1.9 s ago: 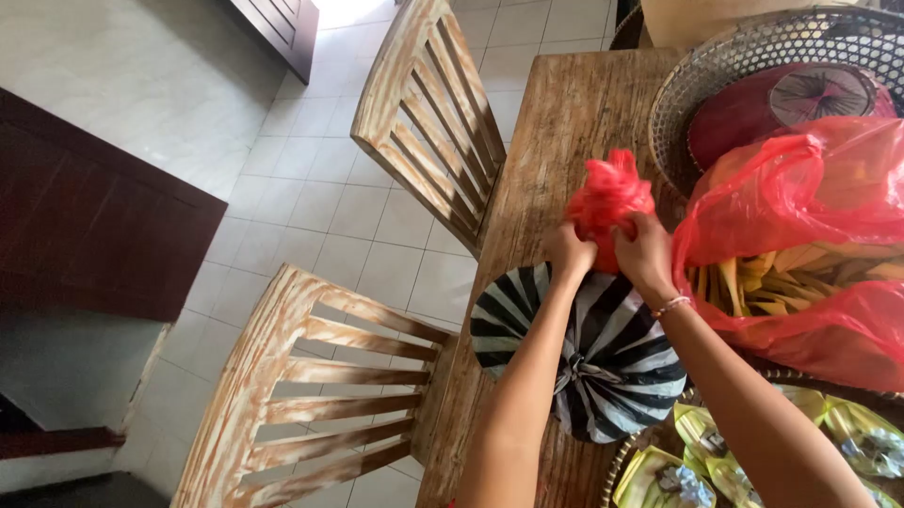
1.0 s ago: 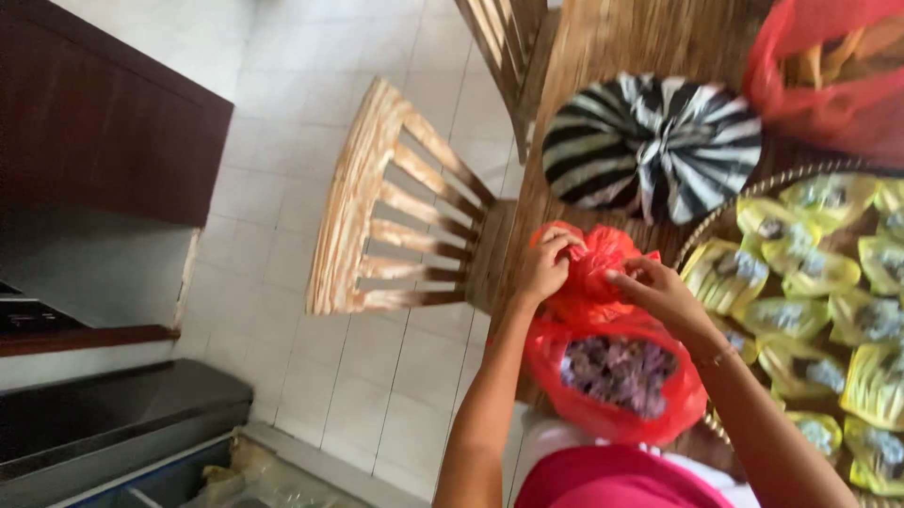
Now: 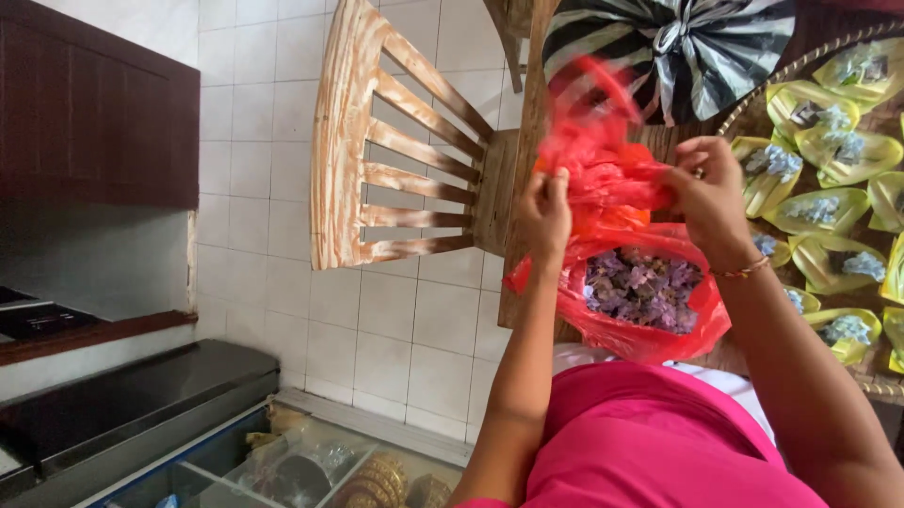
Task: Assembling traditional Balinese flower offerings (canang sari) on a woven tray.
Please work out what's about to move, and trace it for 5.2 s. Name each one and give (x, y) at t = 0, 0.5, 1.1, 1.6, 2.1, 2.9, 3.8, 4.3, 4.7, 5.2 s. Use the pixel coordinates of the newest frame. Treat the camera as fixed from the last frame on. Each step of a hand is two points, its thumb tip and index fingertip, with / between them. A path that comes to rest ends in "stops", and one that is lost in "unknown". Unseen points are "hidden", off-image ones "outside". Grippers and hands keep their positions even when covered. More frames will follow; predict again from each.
red plastic bag of orange marigolds: (600, 176) (597, 174) (603, 184) (622, 213) (641, 197) (608, 210) (574, 212) (584, 203) stops
orange marigold flower: hidden hidden hidden hidden hidden hidden (738, 199) (856, 188) (793, 164) (736, 170)
left hand: (561, 174)/(565, 193) (623, 192)/(595, 211) (543, 240)/(545, 247) (558, 241)/(542, 228) (564, 255)/(578, 206) (553, 242)/(532, 185) (690, 246)/(674, 180) (855, 201)/(853, 170) (806, 163)/(798, 151) (748, 176)/(722, 163)
right hand: (663, 171)/(682, 149) (672, 155)/(667, 159) (686, 162)/(689, 128) (725, 179)/(705, 137) (662, 228)/(670, 179) (616, 218)/(630, 176) (768, 197)/(746, 198) (891, 209)/(897, 171) (837, 163)/(843, 157) (781, 140)/(779, 136)

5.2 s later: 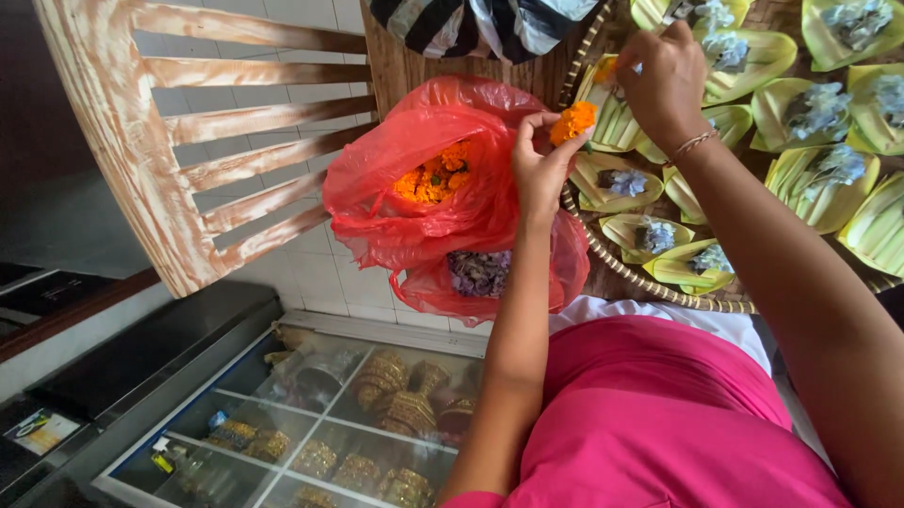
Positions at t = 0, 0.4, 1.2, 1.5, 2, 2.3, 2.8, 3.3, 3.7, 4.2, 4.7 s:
orange marigold flower: (573, 123) (603, 120) (592, 162) (579, 160) (640, 159) (693, 158) (649, 152) (684, 176) (643, 190) (642, 197) (641, 222)
left hand: (586, 130)/(559, 116) (615, 128)/(604, 110) (591, 183)/(582, 155) (582, 167)/(568, 147) (652, 163)/(637, 139) (692, 169)/(694, 141) (663, 156)/(644, 141) (702, 177)/(687, 167) (659, 189)/(642, 180) (652, 204)/(633, 185) (643, 230)/(634, 218)
right hand: (631, 69)/(625, 66) (630, 118)/(628, 99) (639, 143)/(639, 138) (611, 170)/(610, 164) (685, 156)/(675, 145) (729, 154)/(730, 142) (705, 120)/(706, 117) (707, 179)/(711, 162) (753, 182)/(754, 173) (697, 192)/(700, 187) (662, 220)/(659, 213)

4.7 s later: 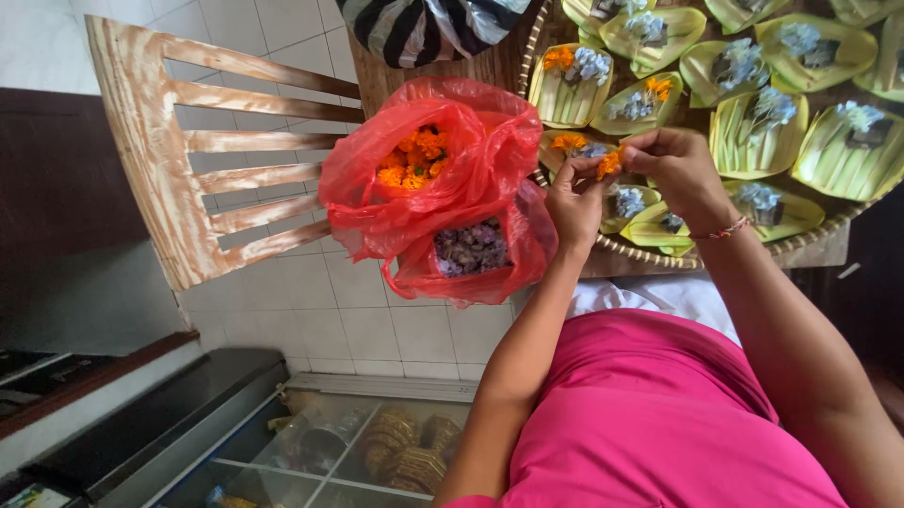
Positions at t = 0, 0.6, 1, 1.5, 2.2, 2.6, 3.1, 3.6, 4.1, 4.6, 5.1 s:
orange marigold flower: (609, 162) (570, 181) (629, 196) (654, 203) hidden hidden hidden hidden hidden hidden hidden
orange marigold flower: hidden hidden hidden hidden hidden hidden hidden (411, 164) (437, 171) (733, 136) (708, 136)
left hand: (612, 170)/(602, 160) (577, 192)/(564, 179) (618, 204)/(619, 193) (661, 205)/(652, 202) (735, 202)/(742, 189) (759, 212)/(784, 193) (522, 205)/(505, 213) (400, 194)/(385, 187) (440, 184)/(425, 152) (762, 135)/(749, 129) (733, 131)/(717, 129)
right hand: (626, 155)/(623, 151) (602, 204)/(610, 205) (640, 204)/(636, 195) (706, 186)/(706, 187) (779, 186)/(791, 176) (787, 197)/(795, 195) (546, 193)/(553, 181) (415, 167)/(416, 149) (460, 171)/(449, 154) (777, 140)/(785, 122) (785, 98)/(785, 88)

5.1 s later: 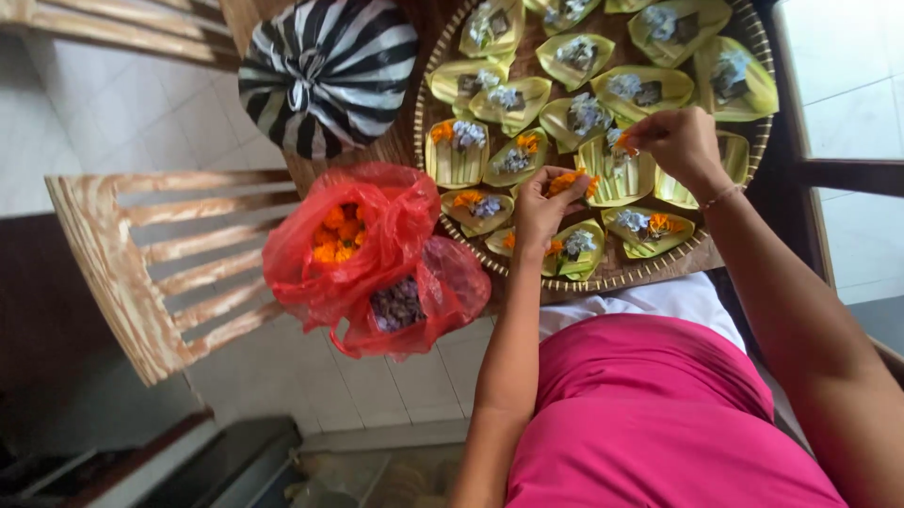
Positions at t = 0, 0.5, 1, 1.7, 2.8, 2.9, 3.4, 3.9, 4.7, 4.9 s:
orange marigold flower: (568, 183) (554, 169) (665, 159) (623, 155) (585, 117) (589, 112) (649, 113) (652, 108) (569, 124) (544, 132)
left hand: (584, 178)/(575, 176) (567, 169)/(549, 165) (669, 166)/(662, 151) (633, 156)/(610, 154) (593, 120)/(572, 115) (596, 115)/(578, 110) (653, 119)/(647, 105) (662, 107)/(640, 102) (567, 132)/(562, 124) (545, 130)/(536, 131)
right hand: (631, 138)/(630, 130) (603, 147)/(604, 142) (692, 161)/(690, 152) (707, 152)/(704, 148) (643, 82)/(638, 83) (645, 83)/(641, 80) (676, 102)/(676, 96) (735, 71)/(744, 67) (575, 116)/(576, 117) (561, 113)/(562, 120)

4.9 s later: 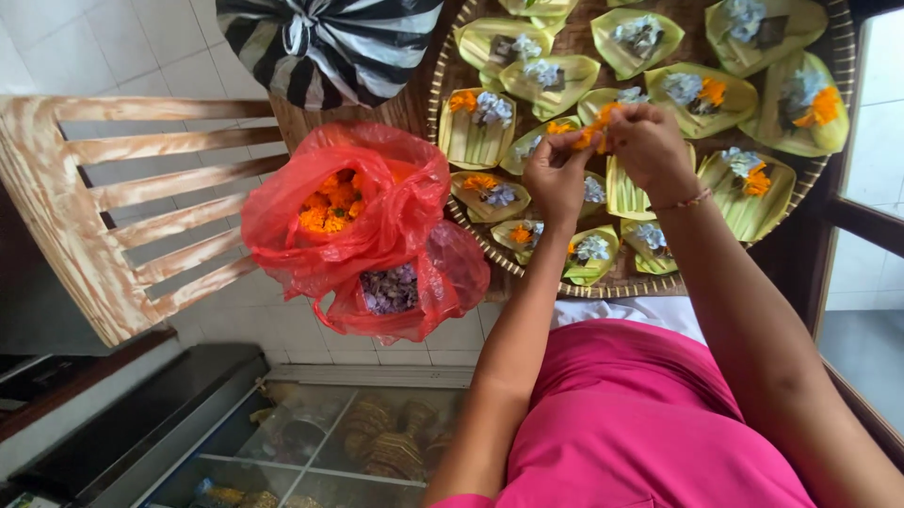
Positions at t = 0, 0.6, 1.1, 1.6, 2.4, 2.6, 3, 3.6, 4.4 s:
orange marigold flower: (589, 135) (562, 118) (546, 82) (513, 49) hidden hidden hidden hidden hidden
orange marigold flower: hidden hidden hidden hidden hidden (335, 209) (309, 227) (546, 91) (609, 3)
left hand: (593, 136)/(581, 134) (572, 119)/(553, 113) (552, 84)/(538, 80) (520, 46)/(504, 56) (300, 219)/(297, 217) (290, 234)/(281, 222) (311, 248)/(270, 217) (559, 100)/(552, 70) outside
right hand: (612, 115)/(610, 122) (589, 105)/(593, 94) (589, 70)/(592, 74) (559, 69)/(561, 61) (322, 211)/(321, 203) (330, 195)/(340, 188) (339, 216)/(351, 210) (572, 101)/(579, 75) outside

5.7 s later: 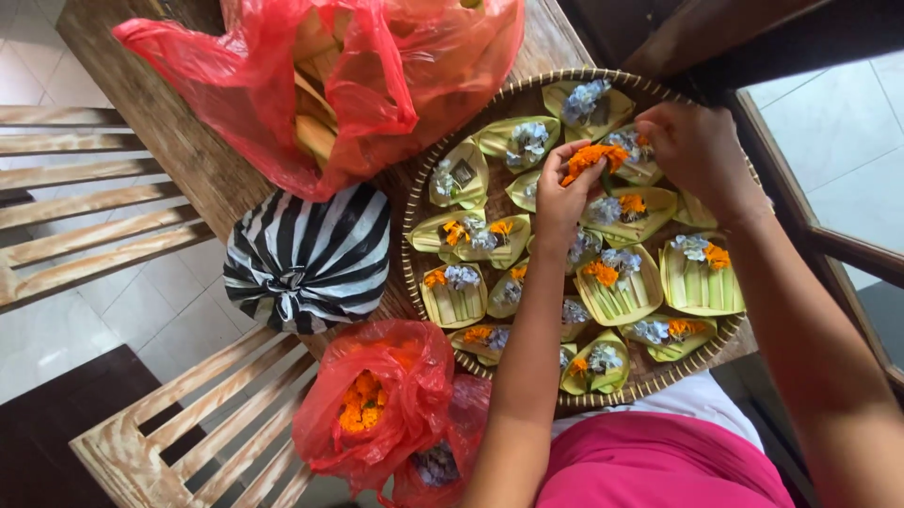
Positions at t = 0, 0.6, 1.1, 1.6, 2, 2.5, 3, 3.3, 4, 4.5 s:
orange marigold flower: (593, 161) (556, 159) (521, 155) (473, 176) (476, 168) (463, 176) (443, 204) (396, 266) (345, 408) hidden
left hand: (599, 160)/(588, 142) (561, 155)/(550, 146) (532, 149)/(518, 141) (477, 175)/(456, 169) (479, 169)/(464, 159) (465, 179)/(451, 181) (450, 197)/(437, 199) (408, 266)/(378, 258) (361, 425)/(339, 408) (278, 345)/(257, 339)
right hand: (646, 128)/(642, 122) (629, 103)/(612, 103) (541, 134)/(537, 114) (513, 110)/(502, 113) (503, 125)/(493, 126) (478, 155)/(476, 148) (470, 152)/(457, 146) (447, 210)/(426, 201) (358, 412)/(355, 406) (308, 368)/(292, 352)

